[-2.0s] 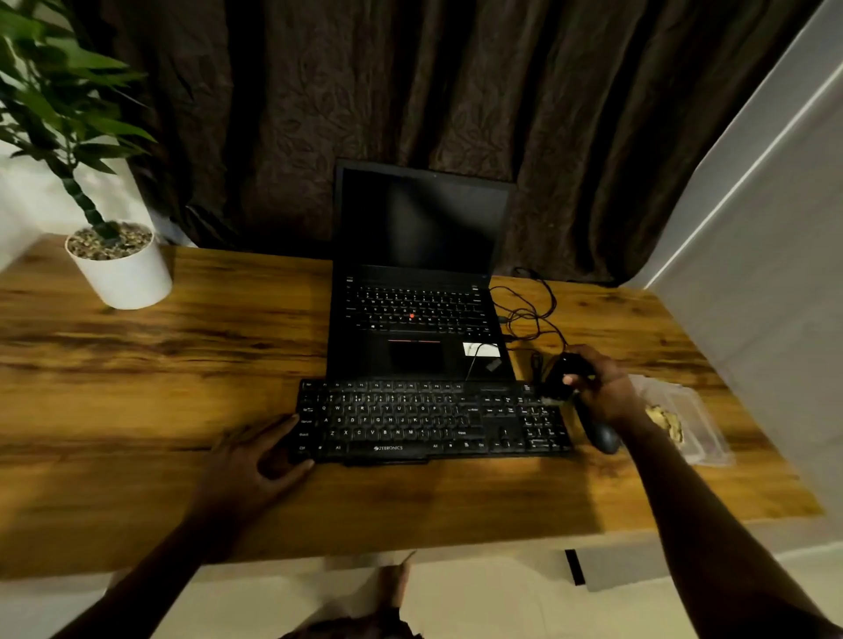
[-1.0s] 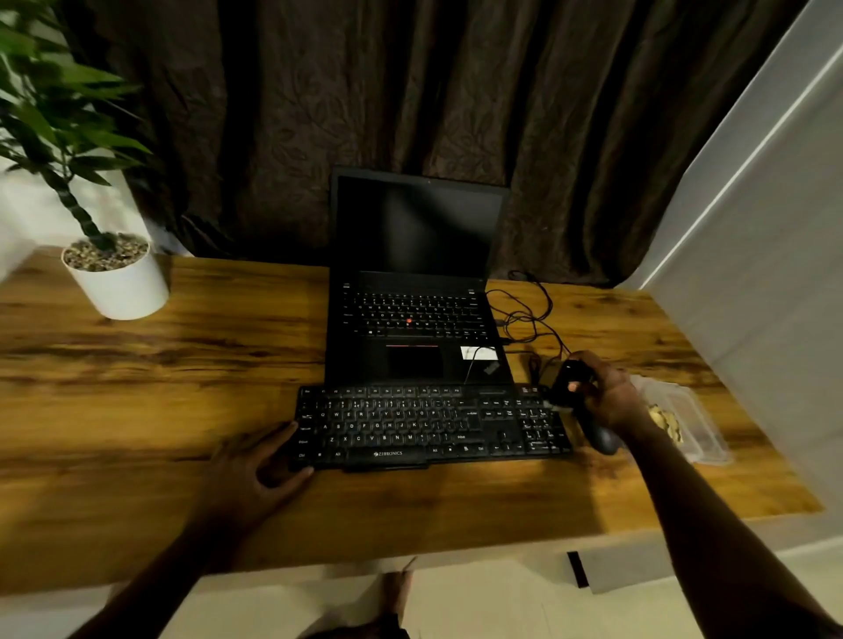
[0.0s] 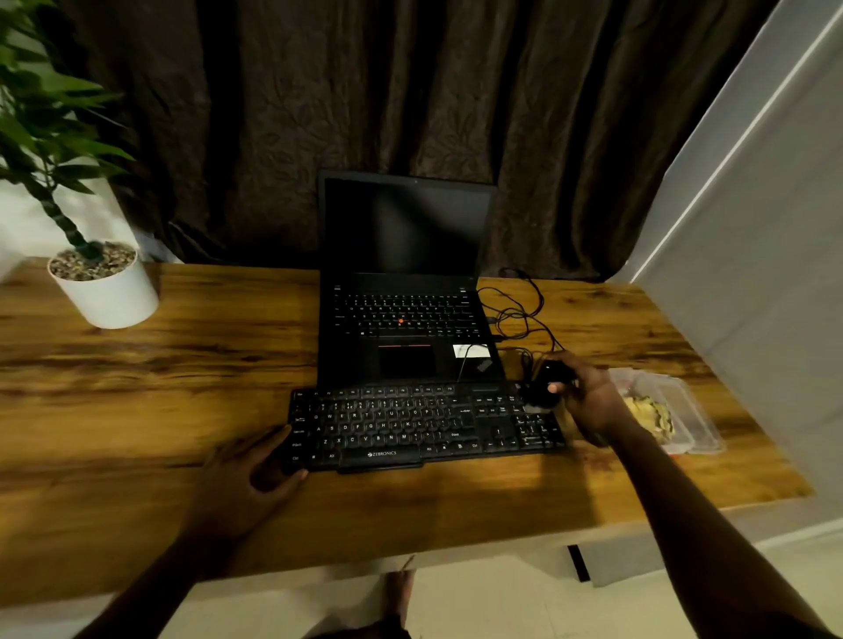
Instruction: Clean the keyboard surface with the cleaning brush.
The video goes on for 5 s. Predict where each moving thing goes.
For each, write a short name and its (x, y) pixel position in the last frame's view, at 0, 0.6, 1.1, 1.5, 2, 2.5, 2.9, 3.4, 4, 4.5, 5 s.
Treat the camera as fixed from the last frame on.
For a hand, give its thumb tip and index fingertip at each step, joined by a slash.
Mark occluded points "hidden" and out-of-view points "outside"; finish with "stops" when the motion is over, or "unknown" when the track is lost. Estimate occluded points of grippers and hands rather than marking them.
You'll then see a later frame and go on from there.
black cleaning brush: (549, 383) (558, 388) (555, 393) (521, 396) (533, 395) (555, 403) (573, 409) (570, 409) (572, 416) stops
right hand: (554, 387)/(546, 361) (565, 393)/(558, 363) (557, 395)/(554, 372) (526, 397)/(521, 374) (541, 398)/(538, 376) (559, 407)/(559, 383) (577, 415)/(572, 389) (569, 409)/(569, 389) (570, 416)/(571, 396) stops

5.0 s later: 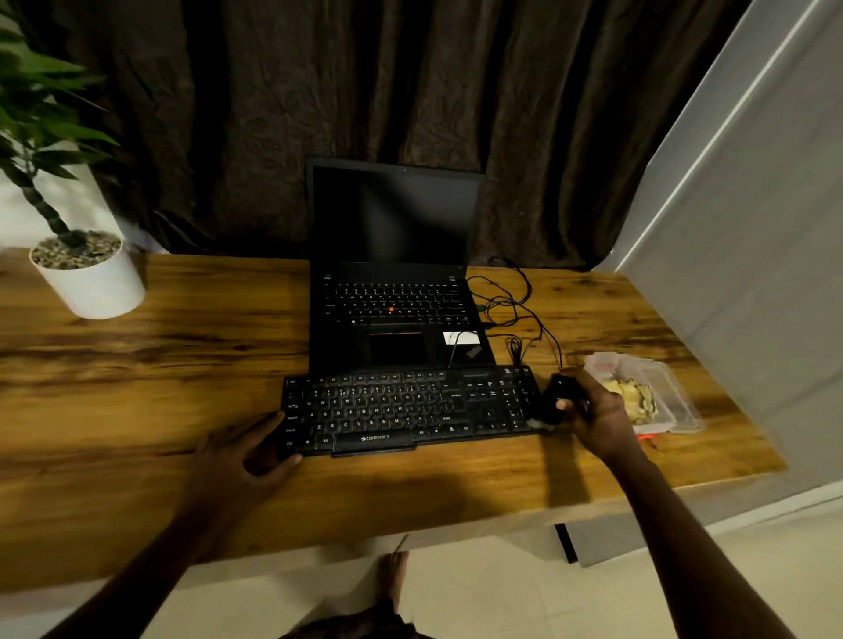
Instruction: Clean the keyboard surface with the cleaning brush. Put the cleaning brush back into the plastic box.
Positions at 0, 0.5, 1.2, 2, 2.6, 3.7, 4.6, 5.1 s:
black cleaning brush: (556, 399) (547, 400) (529, 399) (416, 402) (413, 396) (534, 407) (601, 436) (601, 445)
left hand: (294, 459)/(279, 412) (294, 459)/(279, 413) (296, 459)/(279, 412) (300, 452)/(281, 416) (294, 452)/(279, 417) (514, 410)/(516, 397) (574, 433)/(577, 424) (578, 444)/(584, 436)
right hand: (559, 402)/(557, 379) (548, 399)/(549, 378) (535, 403)/(534, 379) (418, 403)/(404, 375) (418, 403)/(413, 370) (538, 394)/(519, 391) (596, 435)/(599, 420) (605, 437)/(606, 426)

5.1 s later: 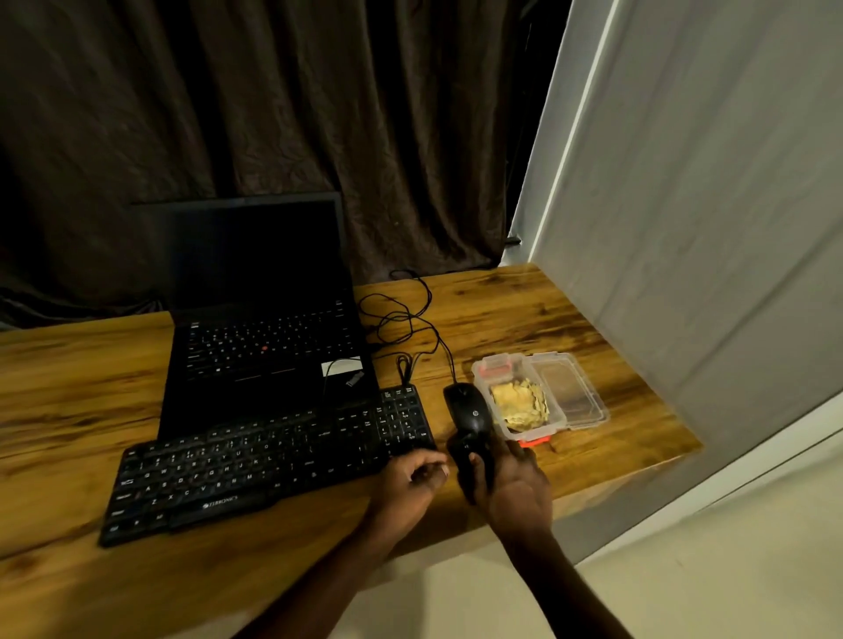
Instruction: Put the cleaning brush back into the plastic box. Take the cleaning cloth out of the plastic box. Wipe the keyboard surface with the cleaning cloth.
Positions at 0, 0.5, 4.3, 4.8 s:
yellow cleaning cloth: (520, 403) (516, 413) (186, 424) (204, 419)
left hand: (449, 468)/(453, 458) (398, 460)/(402, 447) unknown
right hand: (478, 454)/(489, 439) (504, 390)/(501, 369) (168, 438)/(184, 417) (192, 434)/(202, 423)

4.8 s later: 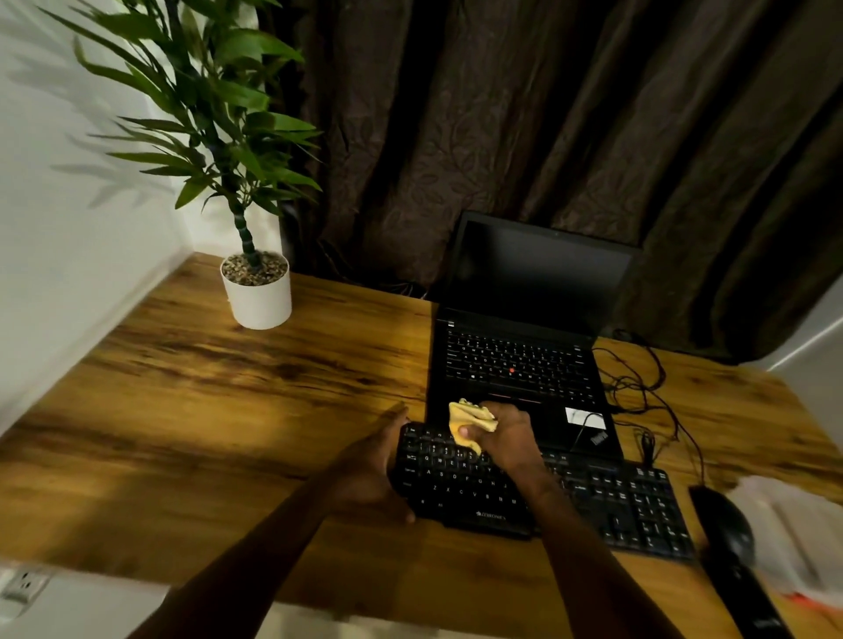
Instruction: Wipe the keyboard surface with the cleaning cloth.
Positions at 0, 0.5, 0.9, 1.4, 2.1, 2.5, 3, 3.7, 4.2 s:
yellow cleaning cloth: (469, 423) (490, 427) (522, 431) (550, 438) (554, 441) (575, 444) (577, 451) (590, 460) (582, 462)
right hand: (463, 435)/(472, 428) (482, 438)/(493, 431) (512, 441)/(524, 436) (541, 448)/(548, 445) (547, 453)/(553, 444) (566, 456)/(577, 445) (567, 463)/(574, 450) (581, 472)/(586, 458) (572, 476)/(580, 458)

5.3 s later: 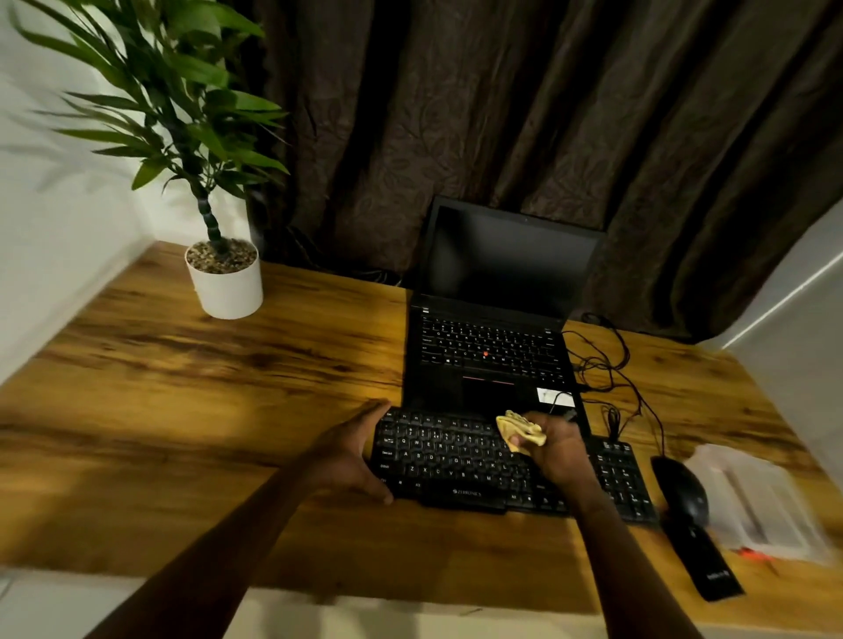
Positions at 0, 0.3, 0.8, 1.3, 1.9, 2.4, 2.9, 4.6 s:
yellow cleaning cloth: (519, 430) (504, 428) (497, 426) (490, 424) (469, 420) (447, 420) (433, 416) (400, 426)
right hand: (516, 442)/(519, 422) (499, 440)/(501, 424) (491, 436)/(493, 419) (484, 435)/(486, 417) (463, 430)/(465, 419) (440, 429)/(445, 414) (424, 424)/(431, 411) (396, 433)/(406, 420)

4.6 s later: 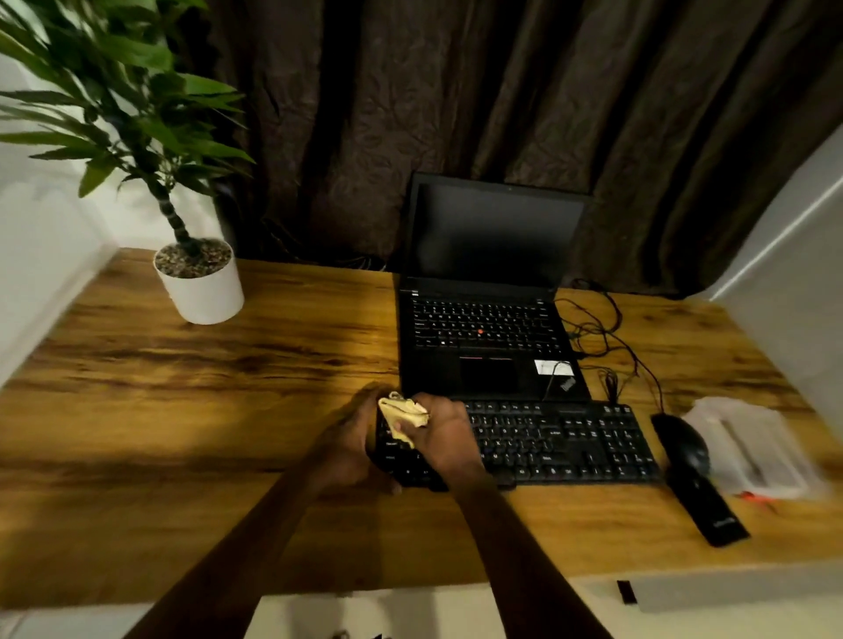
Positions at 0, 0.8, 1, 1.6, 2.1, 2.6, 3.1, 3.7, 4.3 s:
yellow cleaning cloth: (402, 415) (433, 414) (462, 415) (482, 415) (496, 417) (518, 412) (546, 419) (574, 430) (559, 436)
right hand: (398, 423)/(407, 408) (429, 425)/(439, 410) (458, 425)/(466, 409) (479, 425)/(490, 408) (485, 425)/(501, 413) (507, 424)/(524, 414) (537, 430)/(553, 423) (563, 441)/(581, 441) (546, 449)/(565, 449)

